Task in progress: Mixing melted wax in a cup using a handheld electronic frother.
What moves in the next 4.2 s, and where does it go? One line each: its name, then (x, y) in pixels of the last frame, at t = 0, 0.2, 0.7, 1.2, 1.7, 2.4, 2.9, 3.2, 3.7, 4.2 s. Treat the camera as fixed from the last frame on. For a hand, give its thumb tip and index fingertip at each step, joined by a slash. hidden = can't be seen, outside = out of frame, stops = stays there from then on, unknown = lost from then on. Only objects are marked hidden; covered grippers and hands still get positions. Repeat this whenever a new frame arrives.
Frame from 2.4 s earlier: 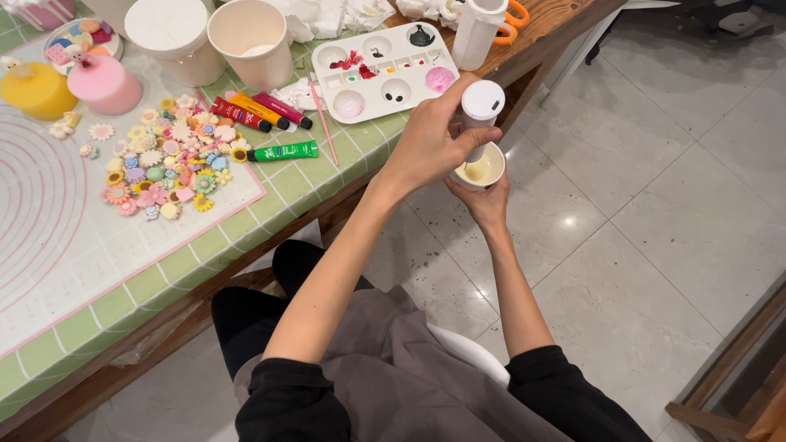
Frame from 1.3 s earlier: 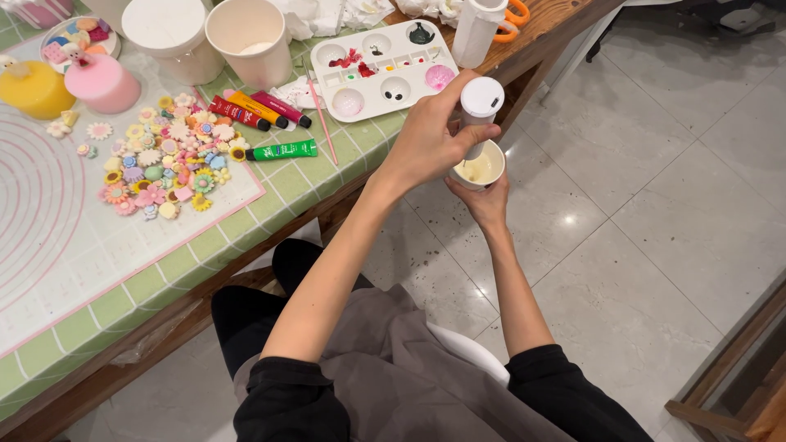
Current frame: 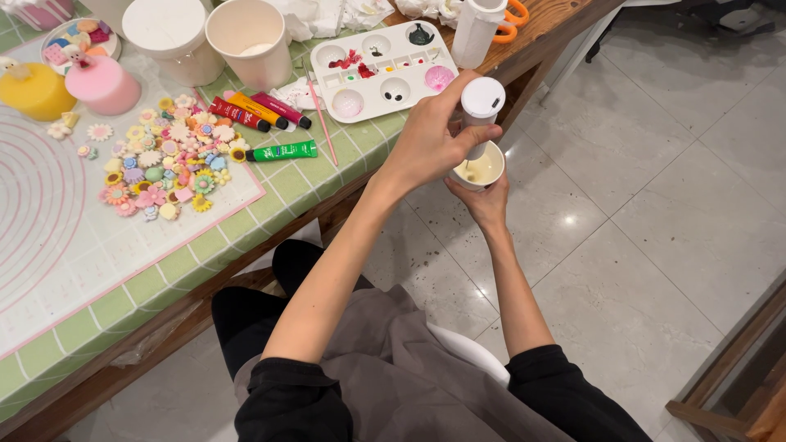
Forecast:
white handheld electric frother: (478, 120) (478, 120) (475, 121) (475, 123) (480, 126) (488, 120) (480, 113) (474, 109) (473, 120) (496, 128)
left hand: (499, 131)/(491, 98) (500, 131)/(491, 95) (498, 130)/(488, 95) (497, 134)/(486, 100) (504, 139)/(493, 106) (508, 133)/(502, 93) (504, 123)/(493, 89) (498, 119)/(484, 84) (495, 131)/(488, 90) (519, 138)/(508, 105)

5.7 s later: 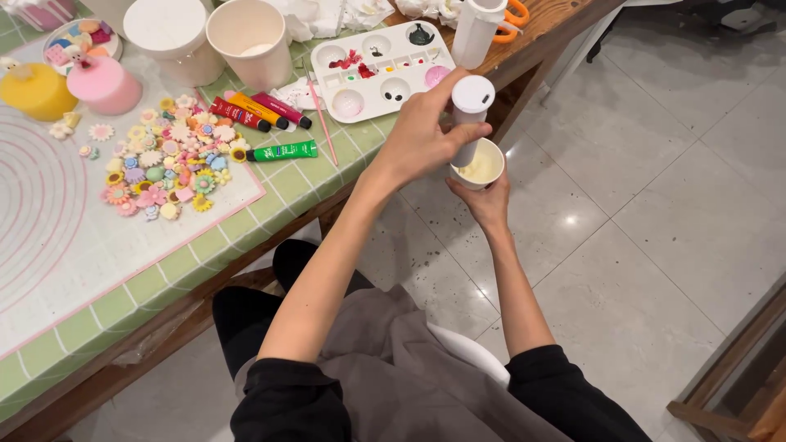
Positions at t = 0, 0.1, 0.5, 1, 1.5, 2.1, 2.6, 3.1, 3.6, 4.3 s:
white handheld electric frother: (468, 120) (466, 119) (468, 104) (488, 104) (517, 126) (501, 121) (497, 119) (491, 119) (489, 117) (484, 119)
small paper cup of melted wax: (478, 165) (478, 164) (475, 163) (474, 166) (495, 163) stops
left hand: (490, 130)/(482, 93) (489, 128)/(480, 91) (493, 112)/(478, 73) (511, 111)/(501, 74) (540, 136)/(531, 101) (524, 130)/(512, 100) (518, 127)/(509, 96) (513, 126)/(501, 96) (512, 126)/(499, 94) (502, 127)/(492, 93)
right hand: (448, 180)/(479, 148) (448, 180)/(479, 149) (448, 181)/(477, 150) (448, 181)/(478, 149) (463, 172)/(501, 140) stops

